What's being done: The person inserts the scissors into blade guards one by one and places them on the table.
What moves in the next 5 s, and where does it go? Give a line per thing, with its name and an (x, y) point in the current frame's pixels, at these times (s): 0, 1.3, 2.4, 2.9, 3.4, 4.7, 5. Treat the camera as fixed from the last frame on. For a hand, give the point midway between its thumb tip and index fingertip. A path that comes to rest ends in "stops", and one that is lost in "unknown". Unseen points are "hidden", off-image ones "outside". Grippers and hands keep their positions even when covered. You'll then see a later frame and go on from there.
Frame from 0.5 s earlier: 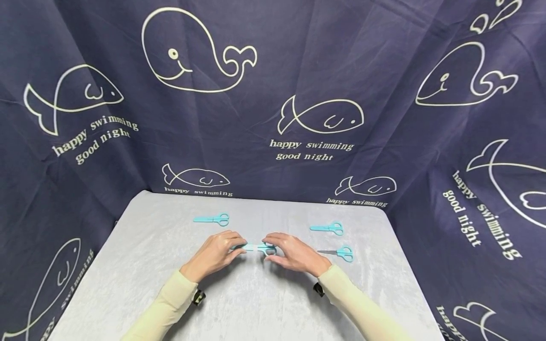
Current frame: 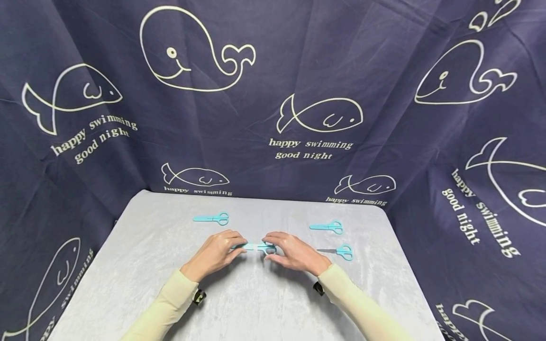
light blue scissors: (264, 248) (263, 248) (262, 248) (262, 248) (261, 248) (252, 250) (249, 249)
left hand: (251, 249) (251, 249) (251, 249) (252, 250) (253, 251) (243, 250) (240, 249)
right hand: (269, 250) (267, 250) (267, 251) (266, 251) (266, 252) (256, 254) (255, 252)

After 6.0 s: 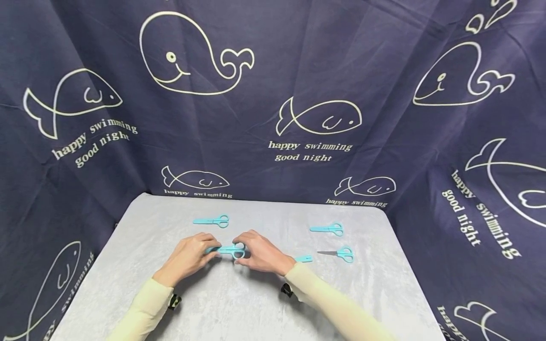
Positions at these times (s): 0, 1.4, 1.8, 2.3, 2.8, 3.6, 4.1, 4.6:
light blue scissors: (233, 250) (215, 254) (214, 254) stops
light blue blade guard: (220, 250) (202, 253) (201, 253) (201, 254) (200, 255) (199, 254) stops
left hand: (224, 252) (207, 254) (206, 255) (206, 257) (206, 257) (205, 255) (214, 252) (235, 250)
right hand: (239, 253) (221, 256) (219, 257) (218, 259) (218, 259) (226, 258) (251, 256) (272, 254)

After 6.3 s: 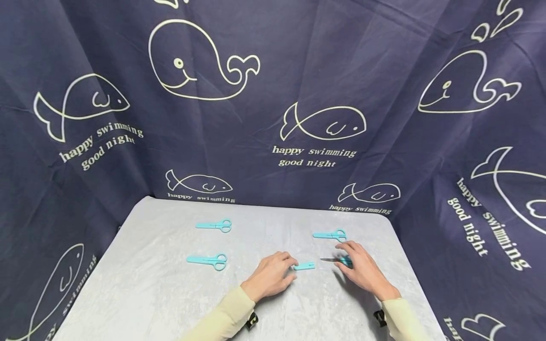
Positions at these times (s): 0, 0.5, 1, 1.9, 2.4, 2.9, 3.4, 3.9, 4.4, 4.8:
light blue blade guard: (305, 266) (307, 266) (309, 265) (309, 266) (309, 268) (308, 272) (305, 275) (301, 277) (293, 277) (287, 275)
left hand: (302, 272) (310, 269) (312, 271) (312, 268) (312, 270) (311, 273) (307, 276) (304, 277) (296, 278) (290, 276)
right hand: (341, 256) (349, 258) (353, 257) (350, 263) (351, 264) (351, 266) (351, 270) (351, 271) (347, 271) (342, 269)

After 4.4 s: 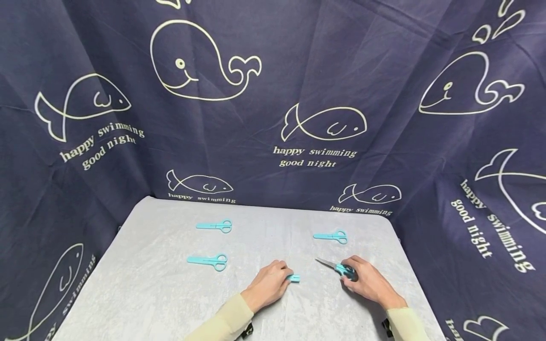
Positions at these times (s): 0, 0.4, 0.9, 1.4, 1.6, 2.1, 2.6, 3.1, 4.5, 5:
light blue scissors: (339, 268) (335, 265) (327, 263) (319, 260) (313, 260) (301, 257) (292, 256) (286, 255) (282, 254) (281, 255)
light blue blade guard: (293, 278) (287, 276) (273, 272) (261, 268) (257, 266) (247, 261) (245, 258) (246, 255) (250, 253) (253, 253)
left hand: (297, 279) (290, 278) (277, 272) (264, 268) (260, 266) (250, 263) (248, 260) (248, 256) (253, 254) (254, 255)
right hand: (348, 272) (342, 270) (335, 267) (327, 264) (322, 263) (310, 262) (301, 259) (295, 261) (291, 259) (290, 260)

